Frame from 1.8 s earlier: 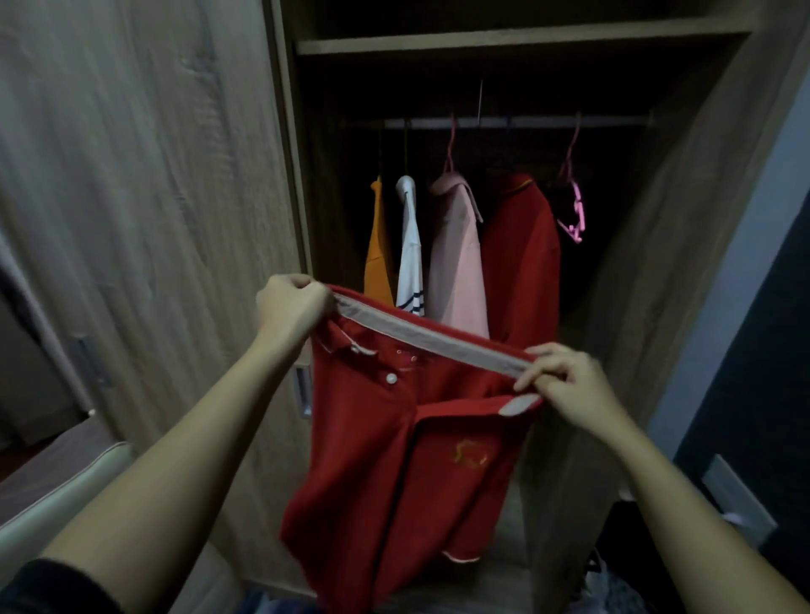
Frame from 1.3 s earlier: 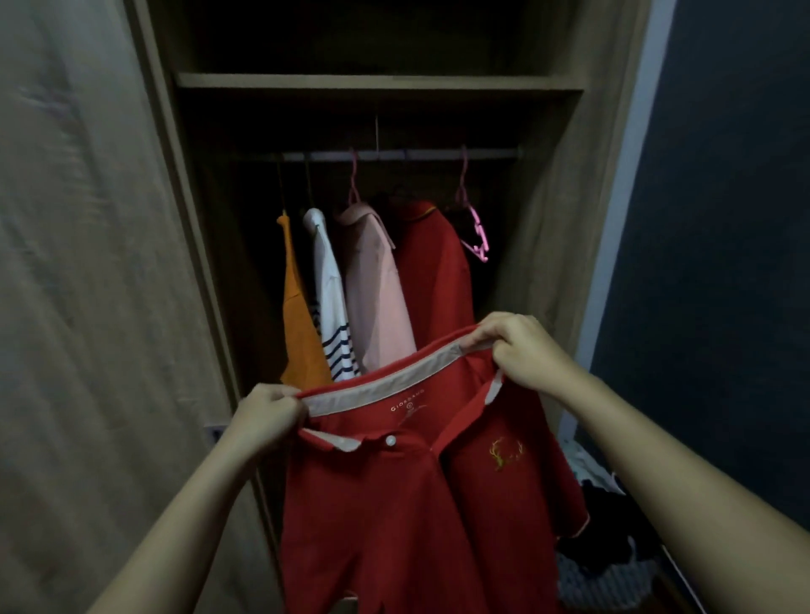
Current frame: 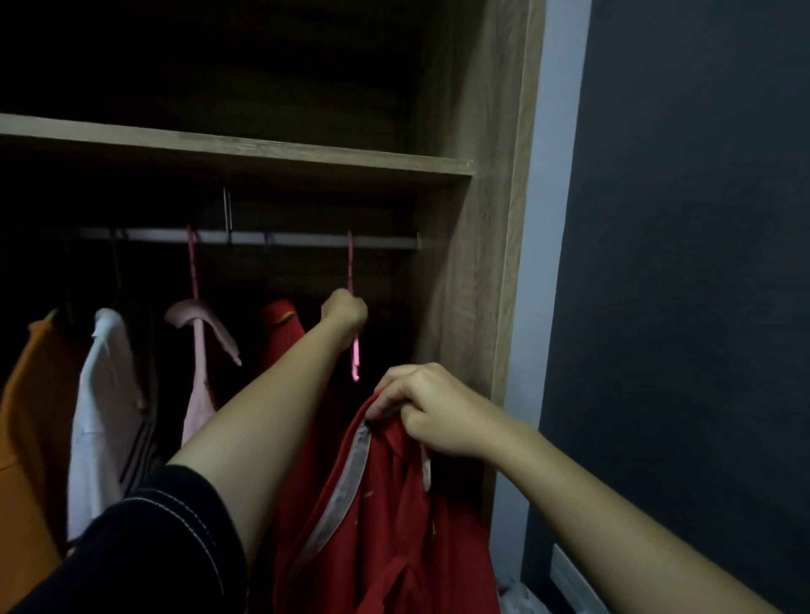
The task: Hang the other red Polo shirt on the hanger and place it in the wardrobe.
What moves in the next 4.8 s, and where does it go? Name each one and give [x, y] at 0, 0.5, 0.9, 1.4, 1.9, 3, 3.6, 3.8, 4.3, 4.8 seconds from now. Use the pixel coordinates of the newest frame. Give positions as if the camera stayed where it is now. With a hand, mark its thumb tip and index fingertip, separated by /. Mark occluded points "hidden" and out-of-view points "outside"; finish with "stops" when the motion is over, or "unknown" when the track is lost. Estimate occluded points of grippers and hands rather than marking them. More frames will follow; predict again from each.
red polo shirt with white trim: [392, 532] [382, 582] outside outside outside outside hidden hidden hidden outside
bright pink plastic hanger: [354, 317] [303, 330] outside outside outside outside outside outside outside outside
left hand: [360, 303]/[355, 308] [290, 309]/[302, 308] outside outside outside outside unknown
right hand: [413, 404]/[366, 412] [403, 427]/[353, 416] [376, 466]/[353, 421] outside outside outside outside/[109, 575] outside/[189, 526] [75, 574]/[112, 521] outside

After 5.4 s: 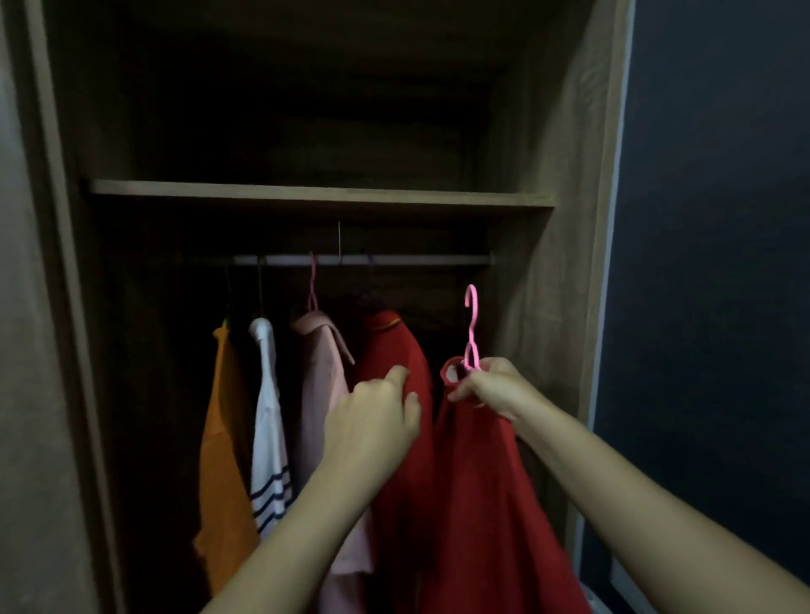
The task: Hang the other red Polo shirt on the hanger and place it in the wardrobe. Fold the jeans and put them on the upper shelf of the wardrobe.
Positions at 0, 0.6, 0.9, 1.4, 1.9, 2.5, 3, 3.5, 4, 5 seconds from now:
red polo shirt with white trim: [494, 519] [464, 385] [466, 387] [489, 404] [464, 461] stops
bright pink plastic hanger: [472, 365] [429, 297] [433, 310] [426, 303] [431, 309] stops
left hand: [414, 386]/[406, 363] [415, 360]/[405, 324] [425, 356]/[408, 313] [410, 343]/[381, 314] outside unknown
right hand: [452, 398]/[454, 384] [437, 305]/[434, 303] [439, 320]/[437, 319] [427, 305]/[429, 284] outside/[204, 555] outside unknown

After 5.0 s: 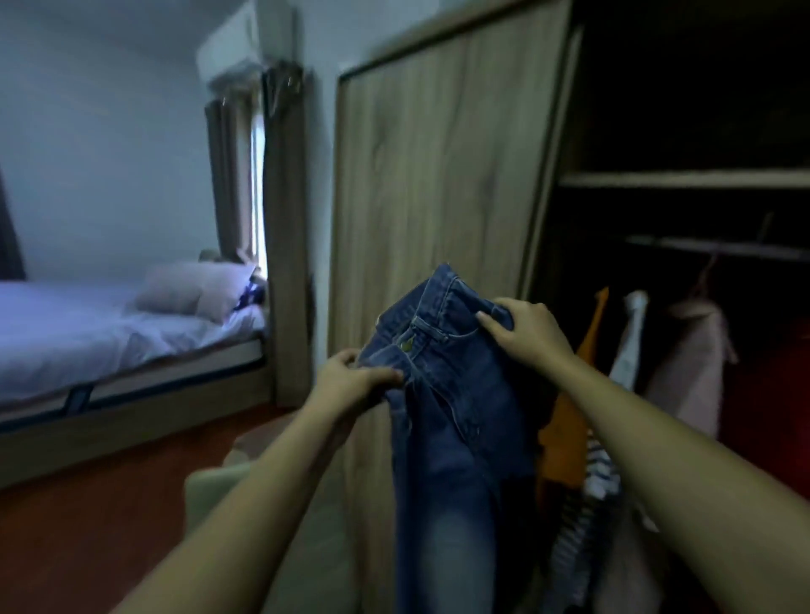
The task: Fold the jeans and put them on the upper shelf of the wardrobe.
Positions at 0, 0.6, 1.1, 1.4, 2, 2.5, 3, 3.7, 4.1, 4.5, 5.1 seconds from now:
blue jeans: [456, 443] [497, 302] [547, 312] [511, 294] [535, 320] [533, 362] [495, 369] [472, 410] [480, 507] [489, 572] outside
left hand: [401, 383]/[387, 364] [367, 71]/[387, 93] [462, 80]/[475, 100] [562, 33]/[583, 69] [512, 45]/[538, 62] [533, 78]/[504, 73] [522, 97]/[503, 91] [428, 170]/[423, 195] [367, 351]/[414, 385] [426, 489]/[427, 486] [384, 481]/[400, 509]
right hand: [476, 313]/[480, 306] [712, 105]/[684, 129] [702, 92]/[687, 116] [626, 28]/[568, 67] [663, 103]/[638, 141] [758, 175]/[687, 194] [603, 413]/[602, 370] [582, 448]/[565, 464] [592, 465]/[568, 463] [580, 512]/[568, 500] [601, 561]/[601, 537]

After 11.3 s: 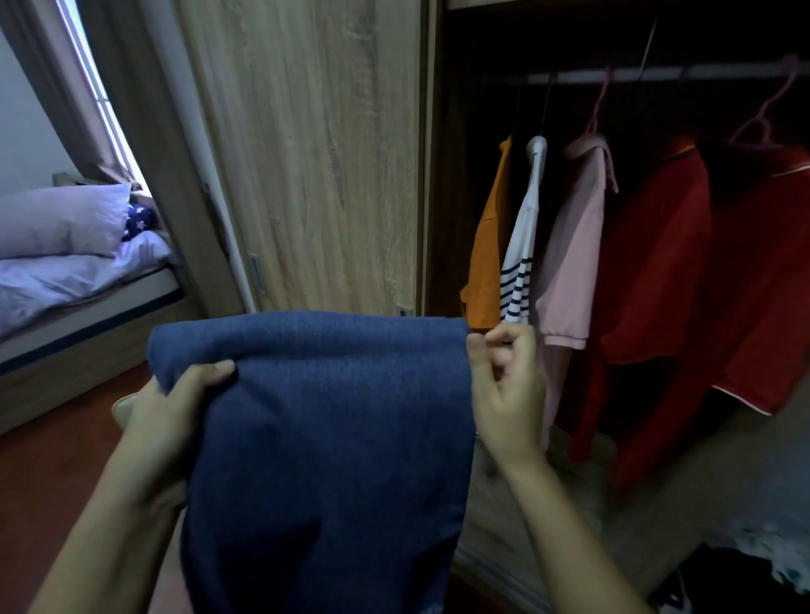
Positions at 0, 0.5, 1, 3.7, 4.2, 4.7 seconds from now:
blue jeans: hidden hidden [336, 441] hidden hidden [310, 388]

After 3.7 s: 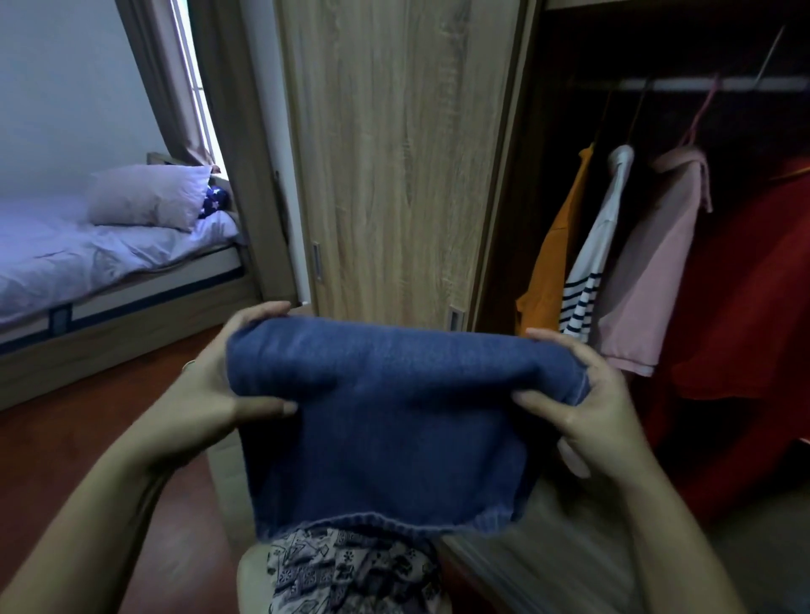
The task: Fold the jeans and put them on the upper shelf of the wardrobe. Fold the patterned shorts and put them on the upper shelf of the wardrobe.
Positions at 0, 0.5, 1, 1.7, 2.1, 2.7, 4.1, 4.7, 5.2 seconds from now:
blue jeans: hidden hidden [373, 376] [721, 115] outside outside outside outside hidden

